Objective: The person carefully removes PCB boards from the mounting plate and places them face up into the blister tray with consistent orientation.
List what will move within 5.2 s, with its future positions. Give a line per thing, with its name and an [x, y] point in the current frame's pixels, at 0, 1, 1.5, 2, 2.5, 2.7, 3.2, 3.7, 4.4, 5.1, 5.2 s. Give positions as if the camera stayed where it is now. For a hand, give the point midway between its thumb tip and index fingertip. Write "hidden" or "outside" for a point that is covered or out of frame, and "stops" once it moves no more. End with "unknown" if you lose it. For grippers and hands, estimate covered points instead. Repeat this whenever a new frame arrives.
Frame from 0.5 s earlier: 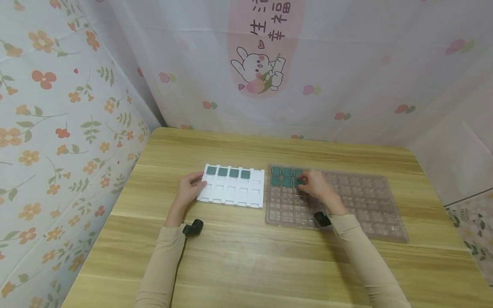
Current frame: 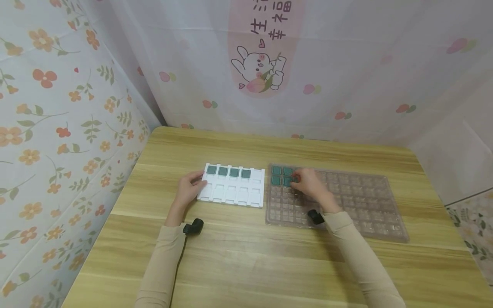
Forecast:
right hand: [293, 181] [278, 179] [271, 177] [263, 177] [256, 175] [254, 174] stops

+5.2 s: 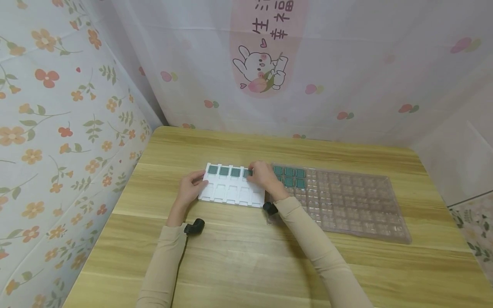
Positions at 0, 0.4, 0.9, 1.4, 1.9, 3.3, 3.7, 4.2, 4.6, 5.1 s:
small square green PCB board: [248, 173] [251, 173] [256, 174] [260, 175] [264, 177] [277, 186] stops
right hand: [251, 173] [254, 174] [259, 175] [262, 176] [267, 178] [280, 187] [280, 190] stops

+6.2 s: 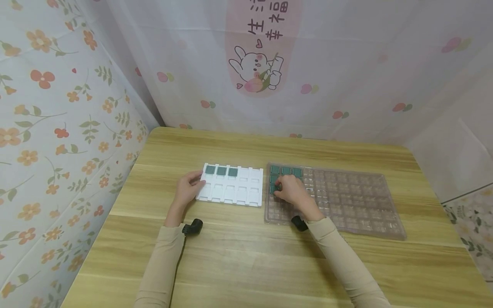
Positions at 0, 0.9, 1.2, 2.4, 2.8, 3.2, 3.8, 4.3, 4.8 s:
right hand: [278, 190] [275, 189] [273, 187] [256, 181] [251, 181] [246, 179] [239, 178] [238, 176] [236, 173]

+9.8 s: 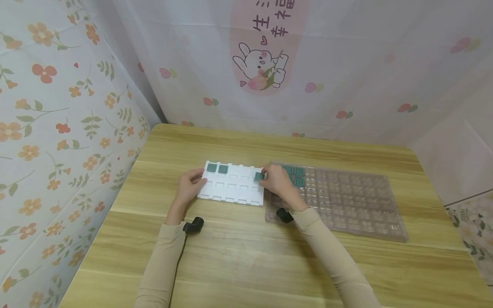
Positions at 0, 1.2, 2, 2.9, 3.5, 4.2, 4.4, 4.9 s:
small square green PCB board: [260, 177] [284, 183] [288, 188] stops
right hand: [264, 178] [285, 186] [292, 190] [292, 192] [292, 192] [291, 189] [290, 188] [284, 184]

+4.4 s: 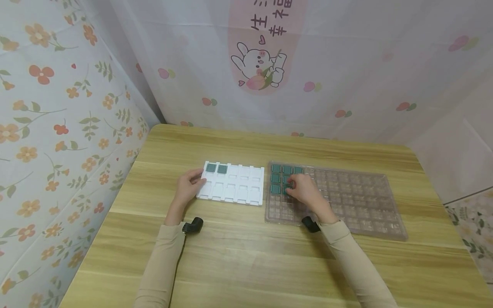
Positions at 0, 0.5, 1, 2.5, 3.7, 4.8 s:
right hand: [289, 187] [284, 184] [275, 180] [247, 171] [228, 170] [226, 169]

